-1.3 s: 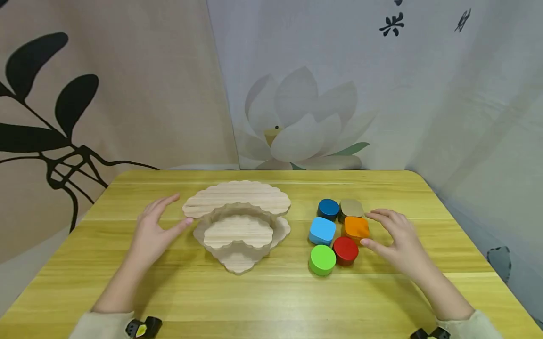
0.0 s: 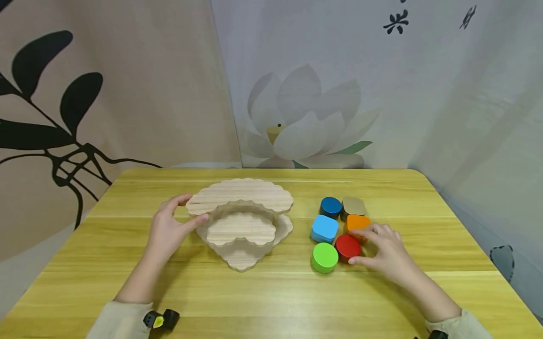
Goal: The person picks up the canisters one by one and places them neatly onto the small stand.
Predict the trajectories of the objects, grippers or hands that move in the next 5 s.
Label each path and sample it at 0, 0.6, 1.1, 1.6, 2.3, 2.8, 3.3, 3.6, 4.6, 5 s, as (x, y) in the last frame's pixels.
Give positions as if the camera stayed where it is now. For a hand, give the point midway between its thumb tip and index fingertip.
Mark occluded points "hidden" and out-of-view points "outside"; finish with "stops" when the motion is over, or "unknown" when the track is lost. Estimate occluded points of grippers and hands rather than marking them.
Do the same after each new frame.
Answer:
red round canister: (348, 249) (348, 249) (351, 248) (354, 235) (328, 210) (300, 195) (270, 185) (248, 184) (202, 185) (198, 190)
right hand: (343, 247) (343, 249) (346, 248) (349, 235) (324, 210) (296, 196) (265, 185) (243, 182) (197, 184) (192, 189)

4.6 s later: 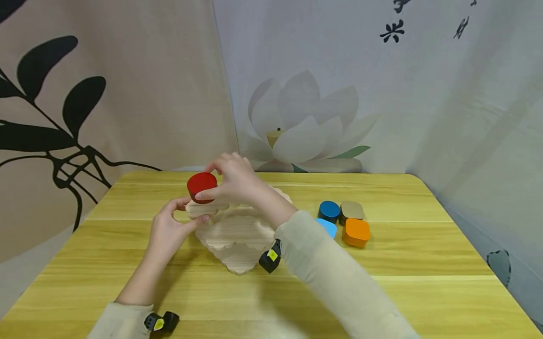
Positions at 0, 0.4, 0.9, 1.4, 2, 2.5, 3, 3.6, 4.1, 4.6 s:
right hand: (197, 186) (192, 191) (193, 196) (192, 187) (223, 190) (259, 211) (284, 236) (311, 251) (318, 257) (316, 260)

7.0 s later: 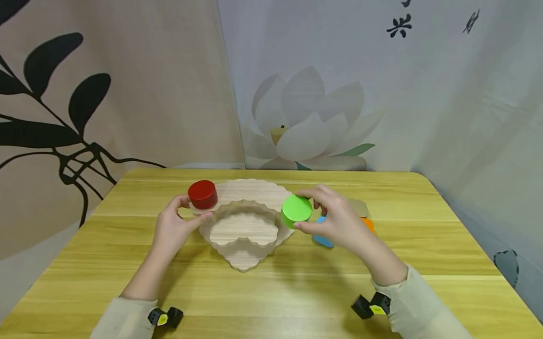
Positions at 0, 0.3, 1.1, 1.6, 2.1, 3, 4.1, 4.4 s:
green round canister: (296, 212) (281, 196) (245, 171) (232, 169) (229, 175) (229, 185) stops
right hand: (289, 211) (274, 195) (238, 170) (224, 168) (222, 172) (221, 182) (252, 187) (268, 193)

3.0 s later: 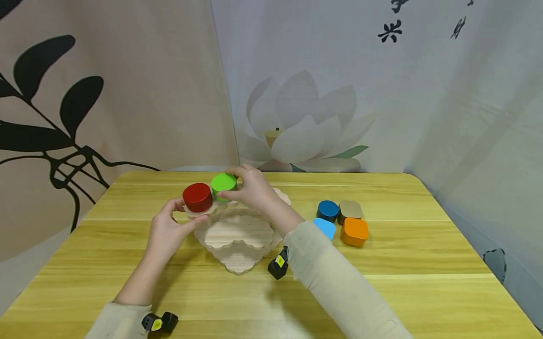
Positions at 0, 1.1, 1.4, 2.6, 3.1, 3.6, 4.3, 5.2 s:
right hand: (217, 184) (248, 189) (264, 195) (343, 218) (357, 226) (355, 229) (352, 230) (350, 229)

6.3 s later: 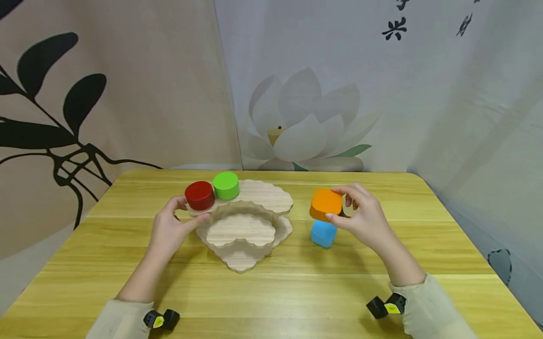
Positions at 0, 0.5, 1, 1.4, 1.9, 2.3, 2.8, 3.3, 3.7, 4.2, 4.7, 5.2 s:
orange square canister: (326, 204) (304, 189) (284, 178) (268, 174) (256, 175) (253, 180) stops
right hand: (324, 204) (302, 187) (282, 177) (267, 172) (254, 173) (251, 176) (249, 181) (250, 181) (255, 178) (282, 187) (307, 206) (319, 221)

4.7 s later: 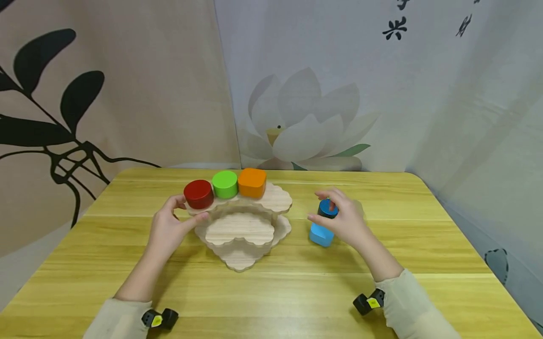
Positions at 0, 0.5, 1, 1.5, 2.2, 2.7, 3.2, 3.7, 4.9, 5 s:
light blue square canister: (322, 234) (322, 234) (322, 234) (322, 233) (322, 231) (325, 220) (320, 208) (303, 195) (277, 187) (277, 188)
right hand: (306, 205) (319, 220) (322, 228) (320, 230) (320, 229) (324, 219) (319, 207) (302, 194) (275, 185) (275, 186)

